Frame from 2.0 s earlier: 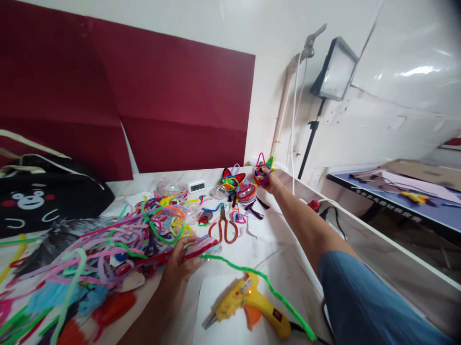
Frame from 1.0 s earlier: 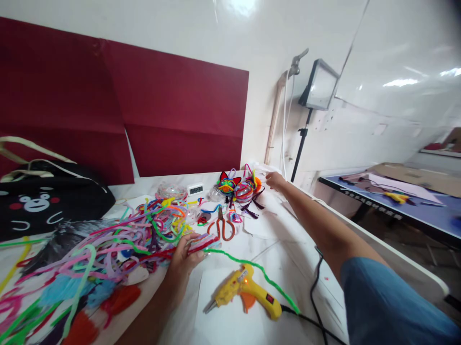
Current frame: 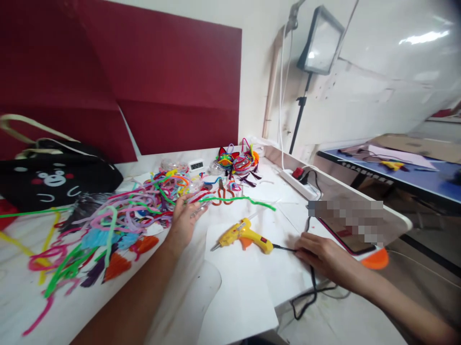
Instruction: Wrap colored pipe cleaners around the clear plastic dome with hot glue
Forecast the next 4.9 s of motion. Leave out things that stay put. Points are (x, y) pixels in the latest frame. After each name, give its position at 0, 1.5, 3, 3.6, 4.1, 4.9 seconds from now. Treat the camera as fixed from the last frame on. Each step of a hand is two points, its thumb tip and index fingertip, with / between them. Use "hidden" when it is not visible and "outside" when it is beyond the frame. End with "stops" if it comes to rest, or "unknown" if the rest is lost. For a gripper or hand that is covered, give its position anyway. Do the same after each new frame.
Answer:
clear plastic dome wrapped with pipe cleaners: (194, 200) (210, 206) (213, 207) (214, 206) stops
left hand: (199, 203)/(193, 197) (219, 216)/(207, 197) (223, 216)/(209, 199) (223, 214)/(209, 197) (223, 215)/(211, 197) (225, 217)/(214, 199)
right hand: (298, 250)/(296, 257) (234, 218)/(230, 216) (233, 213)/(230, 215) (233, 210)/(230, 214) (234, 210)/(232, 215) (234, 211)/(234, 213)

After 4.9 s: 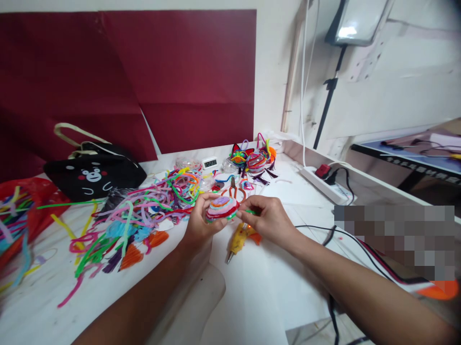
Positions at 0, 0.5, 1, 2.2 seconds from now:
right hand: (240, 213)/(240, 216) (238, 216)/(243, 214) (238, 218)/(244, 209) (238, 212)/(238, 199)

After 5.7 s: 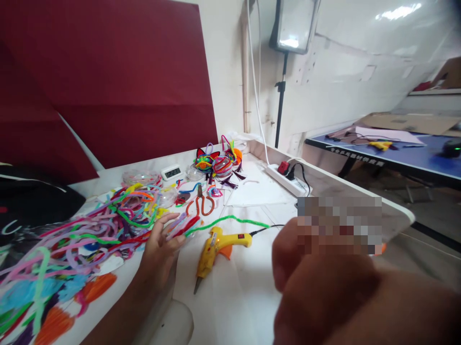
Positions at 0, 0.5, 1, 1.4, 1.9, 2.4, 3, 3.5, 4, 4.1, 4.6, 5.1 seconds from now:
clear plastic dome wrapped with pipe cleaners: (177, 227) (179, 226) (179, 229) (179, 231) (182, 233) (184, 234) (184, 236) (184, 237) (187, 237) (186, 238) (185, 242) (189, 235)

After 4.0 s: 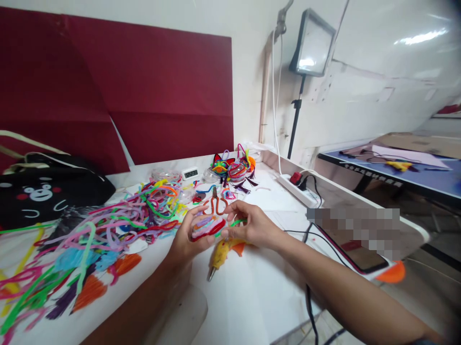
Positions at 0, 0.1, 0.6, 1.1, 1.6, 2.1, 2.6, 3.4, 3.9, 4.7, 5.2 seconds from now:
clear plastic dome wrapped with pipe cleaners: (208, 227) (208, 227) (209, 229) (211, 225) (211, 224) (211, 225) (188, 211) (184, 206) (174, 208) (172, 210) (179, 209)
yellow hot glue gun: (222, 251) (222, 251) (222, 251) (222, 251) (222, 251) (222, 251) (222, 251) (230, 240) (224, 224) (231, 207) (231, 203)
left hand: (215, 236)/(207, 208) (214, 237)/(207, 208) (212, 241)/(208, 208) (216, 236)/(205, 204) (216, 233)/(207, 207) (215, 233)/(208, 208) (196, 216)/(185, 201) (189, 212)/(177, 201) (182, 210)/(170, 201) (181, 210)/(167, 201) (189, 213)/(174, 202)
right hand: (223, 236)/(225, 217) (223, 238)/(224, 216) (220, 242)/(214, 224) (223, 236)/(220, 218) (222, 233)/(221, 214) (221, 235)/(221, 217) (239, 200)/(234, 203) (249, 243)/(244, 238) (248, 228)/(236, 222) (234, 224)/(236, 211) (235, 217)/(239, 216)

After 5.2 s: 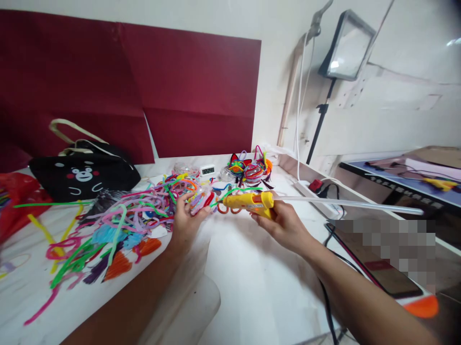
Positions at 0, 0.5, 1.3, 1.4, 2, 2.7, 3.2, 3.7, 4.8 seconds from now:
right hand: (254, 216)/(257, 215) (254, 216)/(255, 215) (256, 218)/(259, 221) (256, 218)/(260, 221) (258, 217)/(264, 219) (257, 219)/(264, 224) (259, 214)/(267, 220) (258, 217)/(265, 224) (258, 217)/(264, 223)

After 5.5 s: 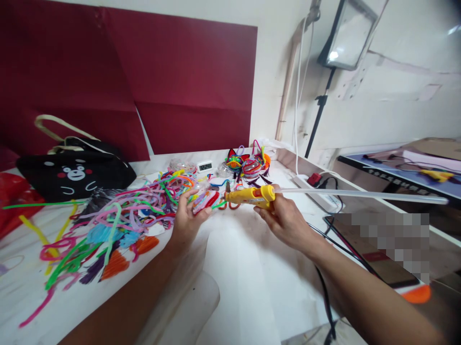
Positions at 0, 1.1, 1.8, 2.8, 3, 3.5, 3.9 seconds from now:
clear plastic dome wrapped with pipe cleaners: (203, 201) (204, 201) (204, 200) (185, 198) (188, 198) (199, 199) (215, 207)
yellow hot glue gun: (254, 195) (255, 193) (256, 193) (255, 195) (245, 218) (242, 238) (242, 238)
left hand: (212, 207)/(199, 191) (208, 208)/(200, 191) (207, 209)/(200, 191) (183, 195)/(175, 192) (187, 196)/(180, 191) (208, 203)/(192, 190) (226, 217)/(209, 195)
right hand: (259, 208)/(265, 209) (260, 208)/(269, 209) (260, 206)/(266, 205) (251, 209)/(258, 200) (243, 236)/(249, 221) (247, 226)/(248, 224) (245, 216)/(242, 207)

